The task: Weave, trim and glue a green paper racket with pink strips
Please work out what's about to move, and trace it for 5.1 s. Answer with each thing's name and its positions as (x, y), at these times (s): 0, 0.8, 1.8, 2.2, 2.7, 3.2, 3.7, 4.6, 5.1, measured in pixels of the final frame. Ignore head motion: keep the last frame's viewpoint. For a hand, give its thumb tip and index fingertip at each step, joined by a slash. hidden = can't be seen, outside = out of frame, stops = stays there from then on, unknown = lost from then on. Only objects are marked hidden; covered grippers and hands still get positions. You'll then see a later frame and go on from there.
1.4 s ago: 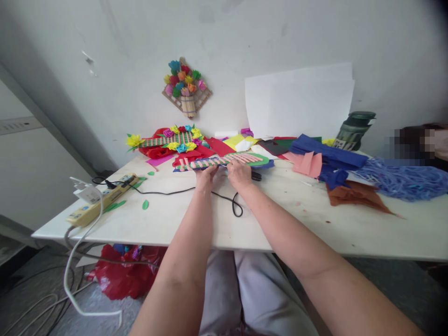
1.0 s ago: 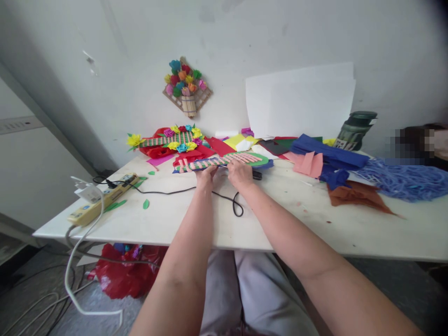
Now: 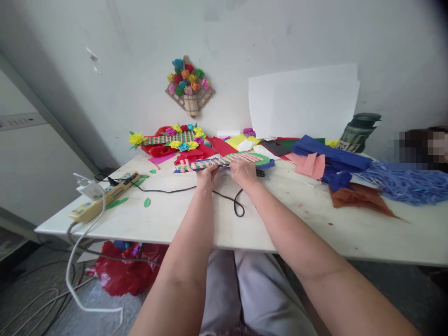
left hand: (216, 166)/(206, 158) (217, 166)/(207, 157) (208, 162)/(206, 159) (208, 163)/(207, 159) (212, 164)/(209, 159) (211, 165)/(207, 161) (212, 166)/(210, 161) (212, 166)/(215, 164) (212, 165)/(215, 164)

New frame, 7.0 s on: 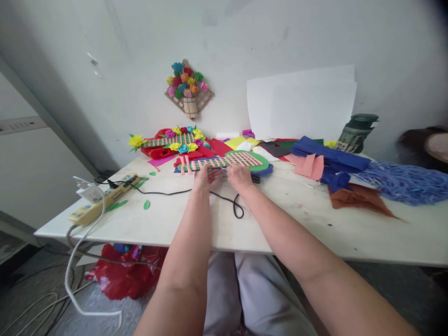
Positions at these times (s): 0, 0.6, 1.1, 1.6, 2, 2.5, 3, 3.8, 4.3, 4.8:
green paper racket with pink strips: (226, 161) (225, 161) (225, 161) (222, 157) (224, 152) (224, 150) (226, 150) (219, 155) (217, 155) (213, 155)
black-handled scissors: (254, 178) (254, 178) (254, 179) (256, 180) (257, 181) (259, 177) (267, 178) (262, 179) stops
left hand: (211, 166)/(213, 165) (210, 166)/(212, 165) (210, 166)/(212, 164) (205, 164)/(206, 163) (205, 163)/(207, 162) (203, 163)/(202, 162) (202, 164)/(203, 162) (210, 161)/(210, 158) (210, 163)/(209, 161) (206, 163)/(206, 159)
right hand: (229, 171)/(227, 172) (231, 171)/(228, 172) (229, 171)/(228, 173) (233, 160)/(233, 157) (229, 161)/(231, 168) (231, 161)/(234, 165) (261, 147)/(265, 151) (254, 153)/(259, 153) (250, 151)/(252, 153) (244, 159)/(249, 173)

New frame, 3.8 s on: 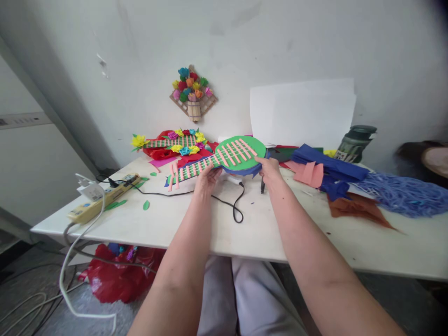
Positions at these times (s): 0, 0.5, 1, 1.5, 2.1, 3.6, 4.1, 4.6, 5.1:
green paper racket with pink strips: (221, 159) (218, 159) (214, 158) (211, 158) (213, 157) (218, 161) stops
black-handled scissors: (262, 185) (263, 183) (261, 185) (258, 186) (244, 192) (254, 185) (252, 187) stops
right hand: (255, 158)/(260, 158) (251, 156)/(253, 158) (245, 164)/(249, 177) (233, 169)/(236, 177) (223, 175)/(225, 182) (228, 173)/(231, 173) (227, 175)/(230, 177) stops

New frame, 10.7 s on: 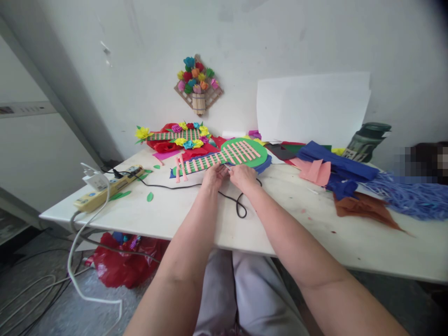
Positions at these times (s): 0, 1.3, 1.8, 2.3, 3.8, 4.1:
left hand: (220, 163)/(221, 158) (219, 163)/(221, 158) (220, 163)/(221, 159) (218, 163)/(220, 159) (215, 163)/(215, 161) (208, 155)/(214, 154)

